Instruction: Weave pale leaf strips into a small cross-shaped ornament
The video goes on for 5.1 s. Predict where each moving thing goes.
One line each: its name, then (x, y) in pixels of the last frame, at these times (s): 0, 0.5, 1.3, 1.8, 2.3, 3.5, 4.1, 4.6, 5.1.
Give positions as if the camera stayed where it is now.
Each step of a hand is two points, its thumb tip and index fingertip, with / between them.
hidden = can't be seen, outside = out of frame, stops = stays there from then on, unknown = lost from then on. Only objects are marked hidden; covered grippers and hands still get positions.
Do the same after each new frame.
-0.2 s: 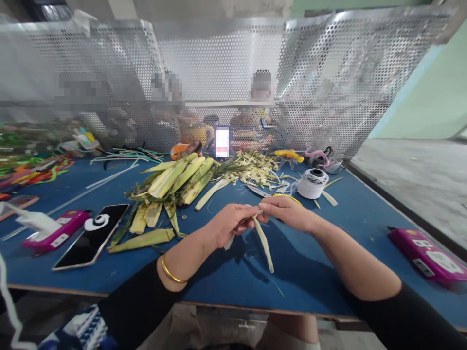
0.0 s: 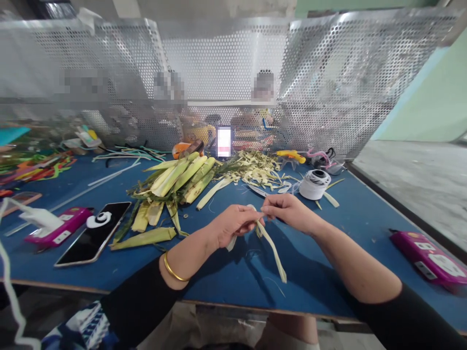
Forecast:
woven pale leaf strips: (258, 221) (253, 198) (247, 201) (250, 202) (254, 206) (254, 210) (259, 223) (246, 209) (239, 203)
left hand: (267, 214)/(262, 225) (259, 201)/(259, 202) (258, 202)/(254, 202) (259, 199)/(252, 209) (258, 204)/(253, 209) (255, 196)/(257, 213) (265, 220)/(259, 234) (252, 199)/(255, 209) (242, 195)/(248, 196)
right hand: (260, 208)/(268, 218) (273, 194)/(270, 200) (256, 207)/(257, 213) (251, 209)/(258, 219) (254, 214)/(261, 230) (261, 198)/(257, 208) (255, 204)/(257, 209) (253, 219)/(252, 224) (247, 227)/(243, 228)

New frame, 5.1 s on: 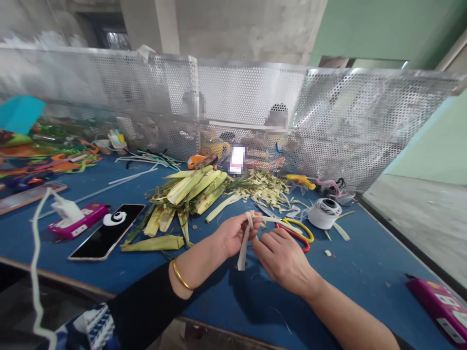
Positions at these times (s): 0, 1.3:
right hand: (257, 247)/(252, 247) (269, 221)/(271, 217)

